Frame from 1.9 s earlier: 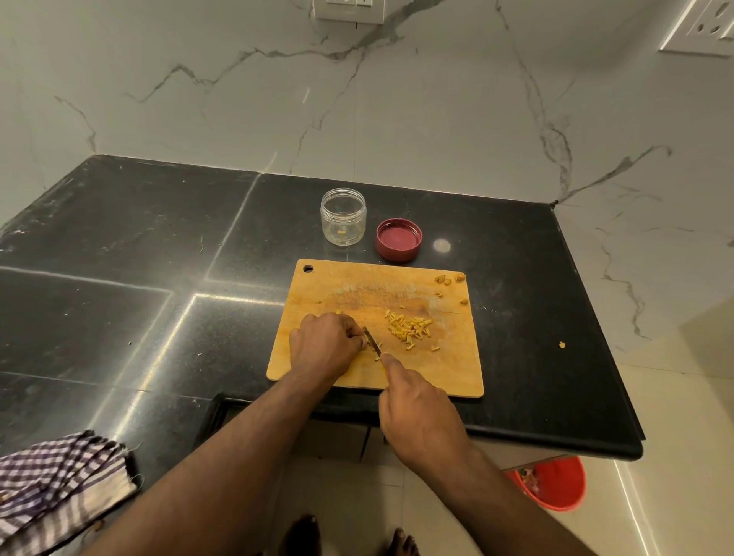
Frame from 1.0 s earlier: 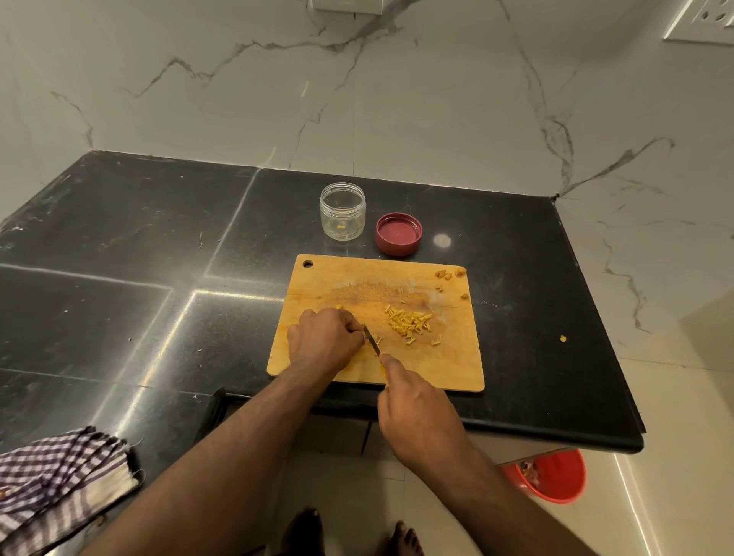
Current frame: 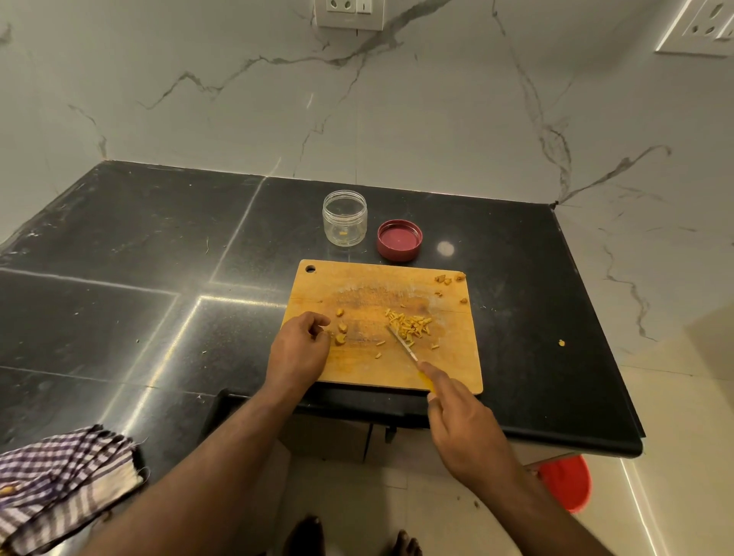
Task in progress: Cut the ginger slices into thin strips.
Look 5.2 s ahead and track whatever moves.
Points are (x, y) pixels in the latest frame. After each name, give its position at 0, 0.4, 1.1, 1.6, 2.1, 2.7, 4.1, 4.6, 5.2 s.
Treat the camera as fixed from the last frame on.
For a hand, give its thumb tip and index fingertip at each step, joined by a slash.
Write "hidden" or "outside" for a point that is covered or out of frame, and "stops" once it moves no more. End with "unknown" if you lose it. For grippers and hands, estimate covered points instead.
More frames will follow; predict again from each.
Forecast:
yellow-handled knife: (415, 359) (421, 369) (413, 376) (419, 367) (422, 362) (402, 358) (386, 358) (387, 357) (394, 365)
ginger slice: (341, 339) (341, 339) (341, 339) (361, 340) (366, 340) (375, 339) stops
left hand: (323, 330)/(327, 318) (320, 329)/(324, 319) (326, 347)/(322, 336) (361, 333)/(363, 322) (365, 337)/(360, 325) (372, 332)/(372, 326) (371, 331)/(369, 331) (369, 331)/(368, 327) (367, 331)/(365, 325)
right hand: (429, 394)/(419, 357) (438, 401)/(426, 364) (433, 400)/(423, 365) (434, 394)/(427, 358) (432, 390)/(427, 355) (410, 387)/(410, 345) (391, 391)/(389, 352) (392, 387)/(391, 348) (398, 393)/(397, 352)

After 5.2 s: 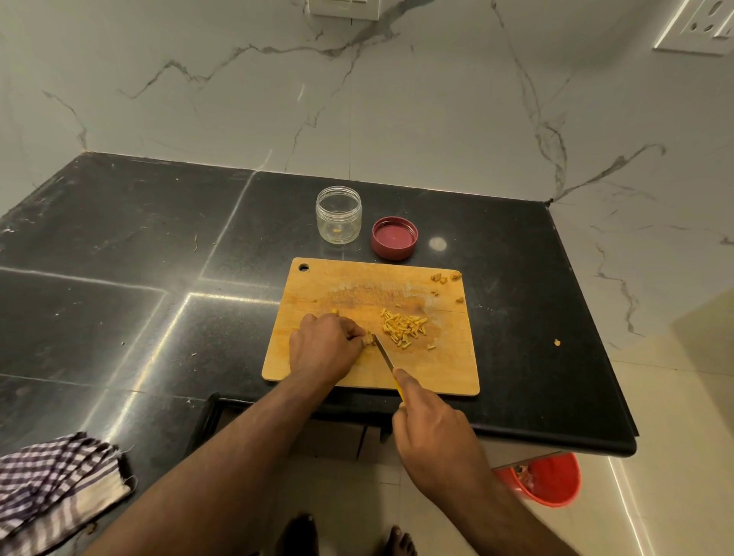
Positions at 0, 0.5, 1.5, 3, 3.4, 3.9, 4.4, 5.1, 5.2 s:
yellow-handled knife: (391, 368) (384, 371) (391, 373) (386, 372) (381, 368) (379, 362) (385, 369) (402, 379) (406, 373)
left hand: (362, 331)/(361, 326) (361, 332)/(359, 332) (362, 332)/(357, 332) (358, 333)/(356, 333) (359, 335)/(356, 335) (358, 335)/(356, 337) (358, 335)/(355, 337) (346, 329)/(347, 326) (333, 323)/(338, 318)
right hand: (396, 397)/(394, 355) (391, 408)/(387, 365) (397, 400)/(394, 360) (391, 400)/(389, 358) (385, 397)/(383, 358) (384, 392)/(382, 352) (392, 402)/(390, 360) (412, 409)/(407, 366) (415, 404)/(411, 361)

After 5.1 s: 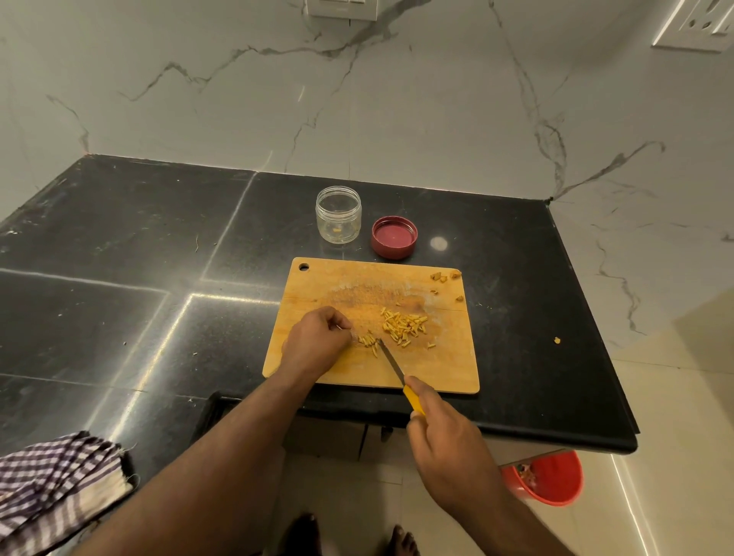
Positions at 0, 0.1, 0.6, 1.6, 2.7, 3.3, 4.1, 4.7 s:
yellow-handled knife: (401, 377) (405, 370) (418, 361) (419, 362) (388, 365) (403, 365) (395, 369) (379, 361)
ginger slice: hidden hidden (329, 343) (329, 343) (350, 341) (357, 343) stops
left hand: (346, 327)/(347, 325) (333, 322)/(338, 317) (326, 325)/(331, 319) (309, 323)/(314, 310) (350, 336)/(350, 328) (354, 341)/(355, 328) (358, 341)/(358, 329) (358, 339)/(358, 334)
right hand: (411, 407)/(406, 364) (415, 401)/(410, 359) (429, 401)/(420, 361) (434, 396)/(421, 359) (404, 393)/(396, 358) (412, 390)/(413, 350) (406, 395)/(403, 355) (387, 395)/(384, 354)

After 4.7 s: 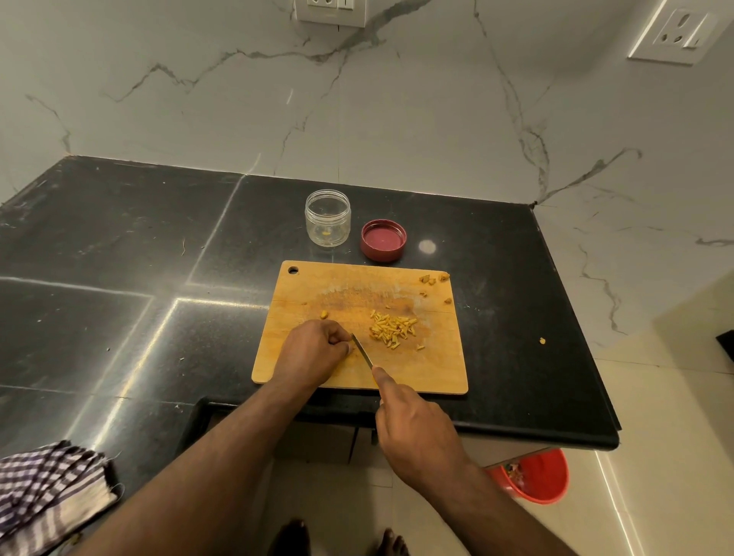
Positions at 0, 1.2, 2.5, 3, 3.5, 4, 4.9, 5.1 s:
yellow-handled knife: (369, 363) (375, 381) (365, 365) (369, 369) (371, 382) (363, 365) (365, 384) (403, 362)
ginger slice: (351, 345) (352, 346) (348, 347) (349, 347) (350, 346) (349, 348) (352, 348) (378, 338)
left hand: (349, 342)/(349, 337) (347, 343)/(347, 342) (347, 343)/(347, 346) (345, 343)/(348, 348) (345, 343)/(344, 348) (344, 343)/(345, 348) (312, 331)/(318, 324) (316, 331)/(320, 326)
right hand: (378, 398)/(375, 356) (385, 420)/(379, 376) (371, 395)/(369, 356) (376, 398)/(375, 356) (377, 412)/(373, 371) (369, 398)/(367, 358) (389, 415)/(380, 373) (413, 403)/(405, 363)

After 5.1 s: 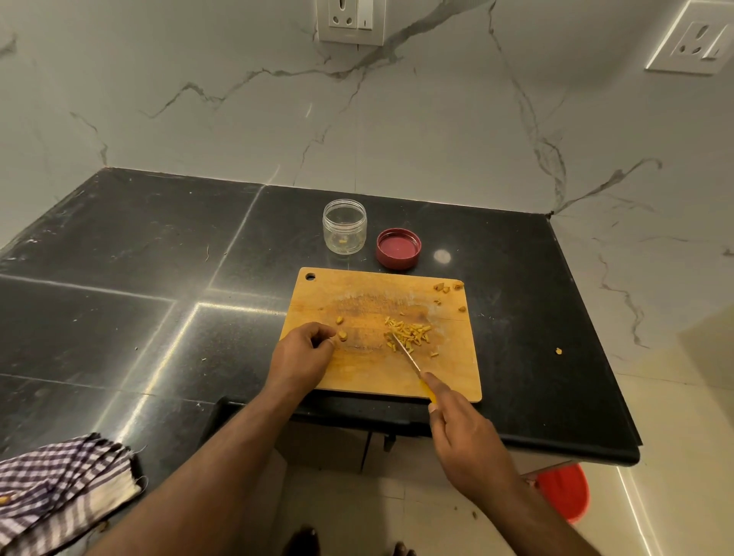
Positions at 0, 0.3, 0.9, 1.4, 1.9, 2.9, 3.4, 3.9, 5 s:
yellow-handled knife: (416, 367) (425, 378) (432, 330) (425, 347) (419, 361) (396, 359) (380, 359) (381, 368) (391, 361)
ginger slice: (343, 336) (343, 336) (343, 336) (343, 336) (343, 336) (361, 341) stops
left hand: (332, 335)/(335, 330) (332, 337)/(335, 330) (332, 335)/(335, 325) (332, 338)/(335, 325) (329, 330)/(333, 319) (362, 339)/(355, 331) stops
right hand: (426, 408)/(419, 369) (439, 410)/(428, 373) (441, 380)/(438, 336) (434, 376)/(433, 333) (430, 394)/(427, 356) (408, 389)/(404, 351) (390, 390)/(388, 351) (388, 403)/(385, 364) (399, 400)/(395, 362)

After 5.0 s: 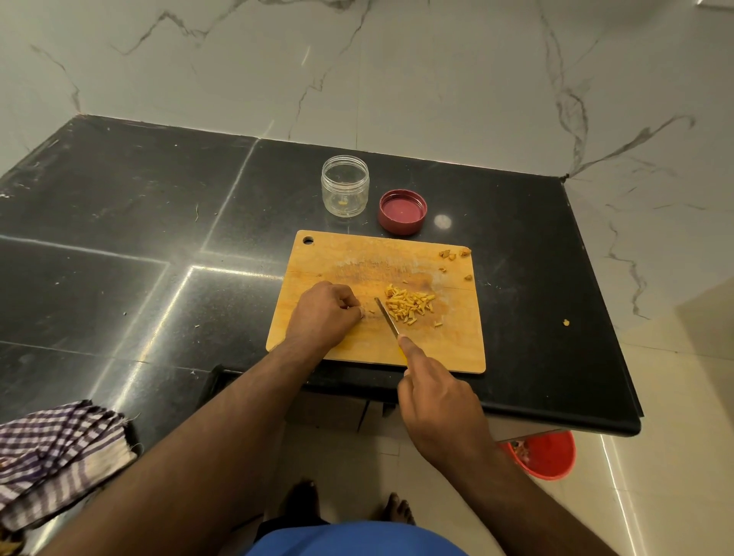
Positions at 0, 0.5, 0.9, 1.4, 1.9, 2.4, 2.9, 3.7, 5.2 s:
yellow-handled knife: (395, 332) (377, 330) (388, 341) (376, 330) (382, 337) (375, 338) (376, 335) (380, 337) (411, 334)
left hand: (360, 305)/(358, 305) (360, 306)/(357, 307) (360, 307)/(357, 306) (358, 308)/(358, 309) (355, 307)/(357, 308) (357, 307)/(357, 309) (354, 307)/(356, 308) (349, 307)/(353, 307) (337, 294)/(343, 284)
right hand: (402, 372)/(399, 333) (383, 360)/(382, 320) (396, 376)/(393, 335) (381, 360)/(380, 321) (391, 368)/(388, 327) (382, 370)/(380, 332) (382, 366)/(382, 325) (387, 370)/(386, 330) (423, 373)/(420, 332)

